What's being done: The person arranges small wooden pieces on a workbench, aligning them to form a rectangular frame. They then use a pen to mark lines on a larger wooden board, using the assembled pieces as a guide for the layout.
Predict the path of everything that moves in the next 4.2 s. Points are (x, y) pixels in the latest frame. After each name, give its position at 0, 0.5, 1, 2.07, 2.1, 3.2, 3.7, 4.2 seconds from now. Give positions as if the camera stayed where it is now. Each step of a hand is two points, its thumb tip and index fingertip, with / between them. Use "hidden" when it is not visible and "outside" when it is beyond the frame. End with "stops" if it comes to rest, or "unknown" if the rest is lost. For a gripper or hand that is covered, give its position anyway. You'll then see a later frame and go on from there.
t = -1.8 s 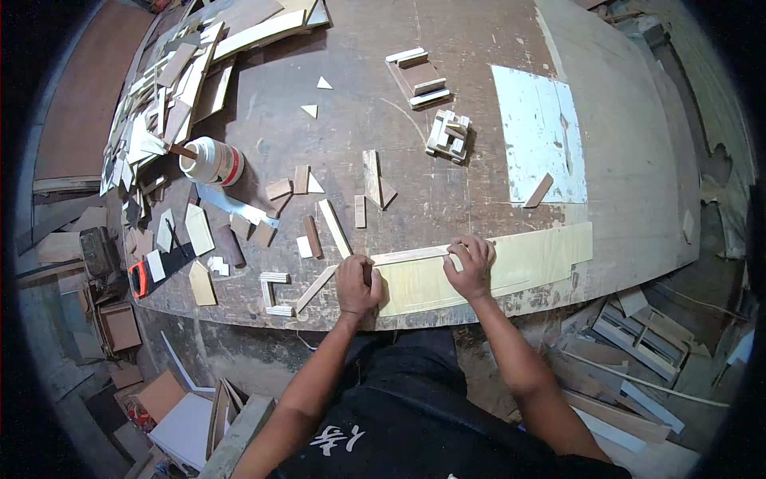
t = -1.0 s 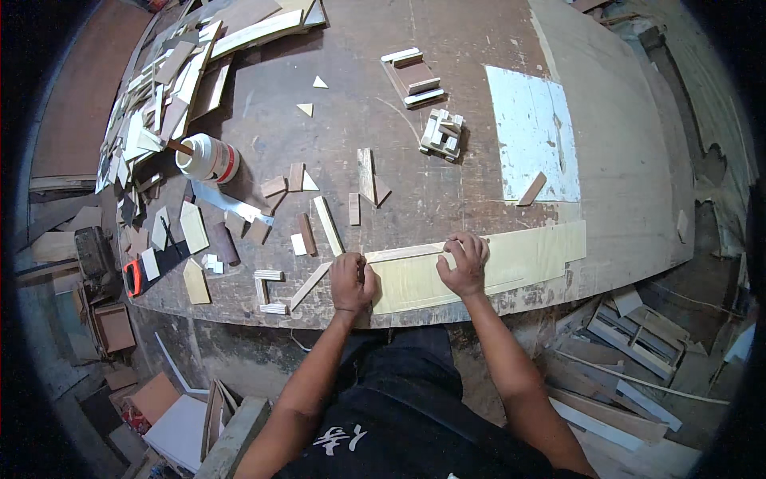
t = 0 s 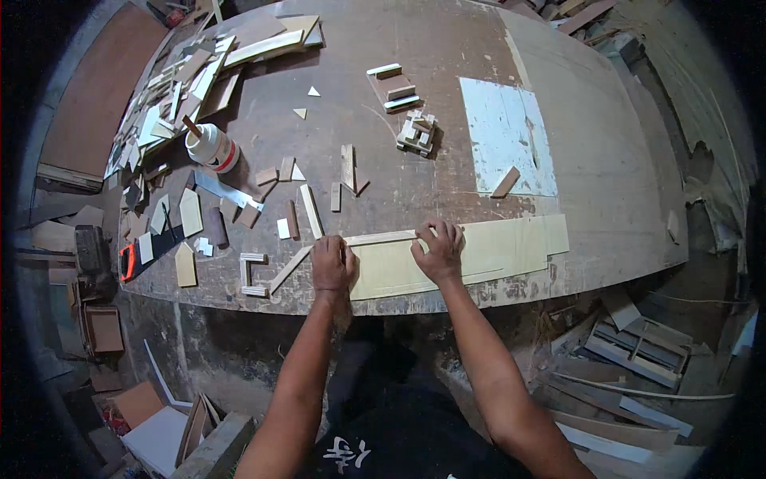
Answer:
left hand: (346, 249)/(341, 245) (347, 248)/(342, 243) (348, 247)/(340, 242) (357, 247)/(342, 242) (357, 247)/(342, 242) (367, 245)/(349, 236) (366, 269)/(352, 246) (365, 274)/(355, 248)
right hand: (418, 242)/(421, 232) (417, 239)/(420, 227) (417, 239)/(422, 227) (416, 237)/(418, 226) (417, 237)/(418, 227) (431, 223)/(436, 217) (437, 230)/(442, 216) (429, 239)/(432, 228)

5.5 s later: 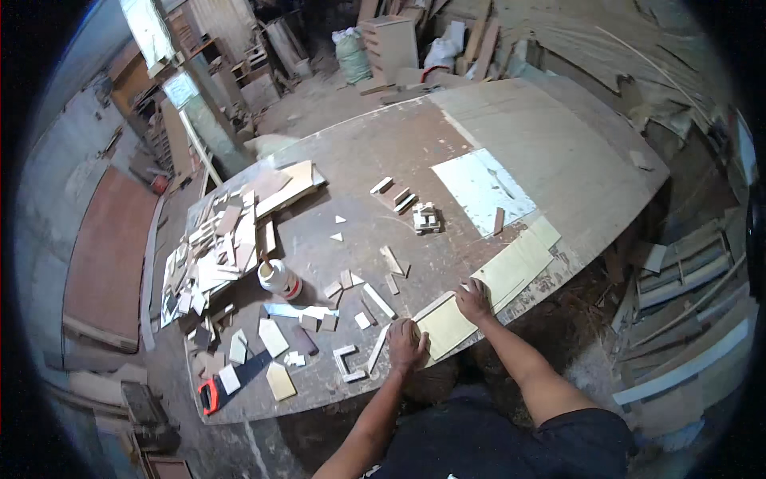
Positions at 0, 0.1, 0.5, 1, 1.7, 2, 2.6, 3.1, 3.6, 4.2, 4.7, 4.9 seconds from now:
left hand: (425, 335)/(413, 322) (424, 336)/(410, 323) (420, 334)/(407, 325) (411, 329)/(405, 329) (410, 332)/(404, 328) (409, 332)/(402, 330) (408, 329)/(403, 329) (408, 329)/(404, 329) (410, 328)/(400, 324) (407, 333)/(404, 325) stops
right hand: (458, 296)/(458, 289) (455, 297)/(455, 289) (453, 299)/(453, 292) (451, 302)/(451, 294) (454, 301)/(453, 291) (455, 300)/(453, 292) (454, 297)/(453, 292) (454, 297)/(454, 293) (453, 305)/(450, 293) (451, 307)/(446, 295) stops

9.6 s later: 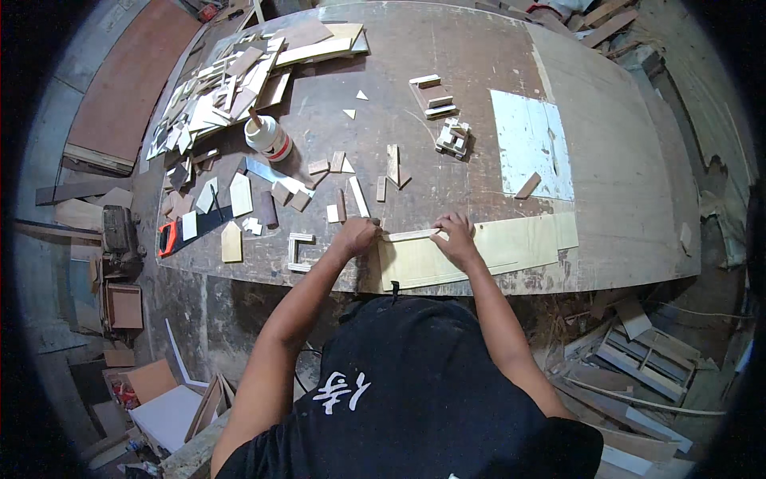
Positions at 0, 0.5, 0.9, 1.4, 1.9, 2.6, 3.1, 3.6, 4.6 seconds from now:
black pen: (217, 202) (217, 202) (217, 202) (217, 202) (217, 202) (217, 202) (218, 202) (225, 205) (447, 211)
left hand: (378, 237)/(376, 235) (379, 239)/(375, 236) (384, 255)/(388, 227) (407, 268)/(404, 238) (409, 254)/(407, 239) (416, 246)/(416, 235) (424, 271)/(423, 246) (410, 286)/(409, 257) (401, 246)/(402, 240)
right hand: (433, 239)/(435, 229) (434, 238)/(436, 229) (433, 238)/(436, 228) (433, 237)/(437, 228) (435, 237)/(438, 228) (369, 223)/(363, 205) (225, 200)/(226, 192) (232, 207)/(236, 205) (446, 214)/(449, 200)

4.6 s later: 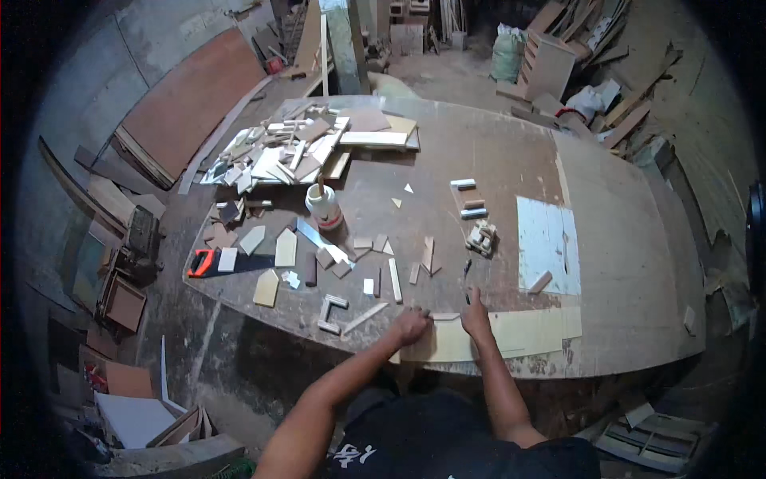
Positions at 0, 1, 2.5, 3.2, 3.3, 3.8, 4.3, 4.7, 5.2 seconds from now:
black pen: (468, 299) (475, 329) (464, 321) (469, 313) (496, 301) (482, 312) (473, 316) (489, 307) (458, 324)
right hand: (466, 302)/(470, 291) (463, 324)/(462, 320) (456, 321)/(458, 318) (460, 316)/(461, 314) (483, 300)/(485, 300) (470, 313)/(472, 311) (461, 317)/(465, 314) (477, 306)/(481, 305) (450, 338)/(447, 319)

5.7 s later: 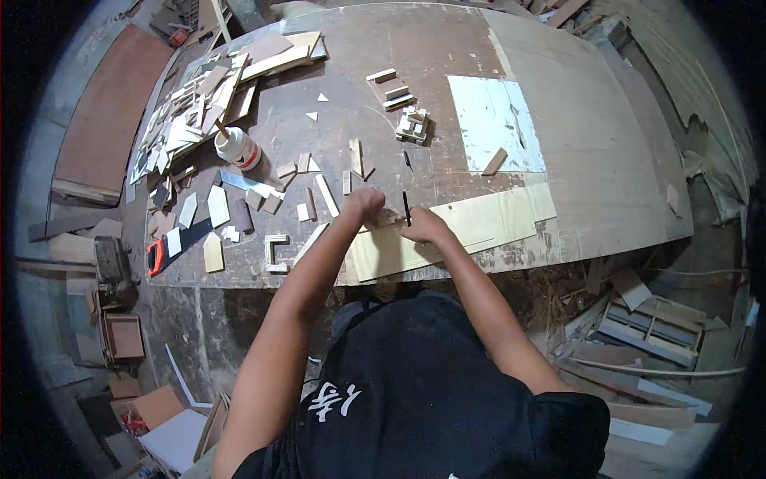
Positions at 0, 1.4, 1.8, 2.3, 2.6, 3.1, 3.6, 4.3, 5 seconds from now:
black pen: (407, 208) (418, 242) (409, 247) (389, 249) (381, 251) (369, 253) (354, 243) (367, 268) (386, 262)
left hand: (374, 211)/(373, 210) (383, 228)/(379, 217) (386, 225)/(384, 217) (381, 224)/(381, 212) (382, 224)/(380, 212) (381, 224)/(381, 210) (383, 227)/(382, 214) (384, 228)/(381, 218) (382, 222)/(387, 207)
right hand: (405, 231)/(404, 221) (409, 228)/(414, 229) (404, 232)/(408, 232) (386, 236)/(390, 235) (379, 239)/(384, 237) (363, 241)/(373, 235) (351, 236)/(358, 234) (362, 252)/(367, 249) (372, 251)/(378, 250)

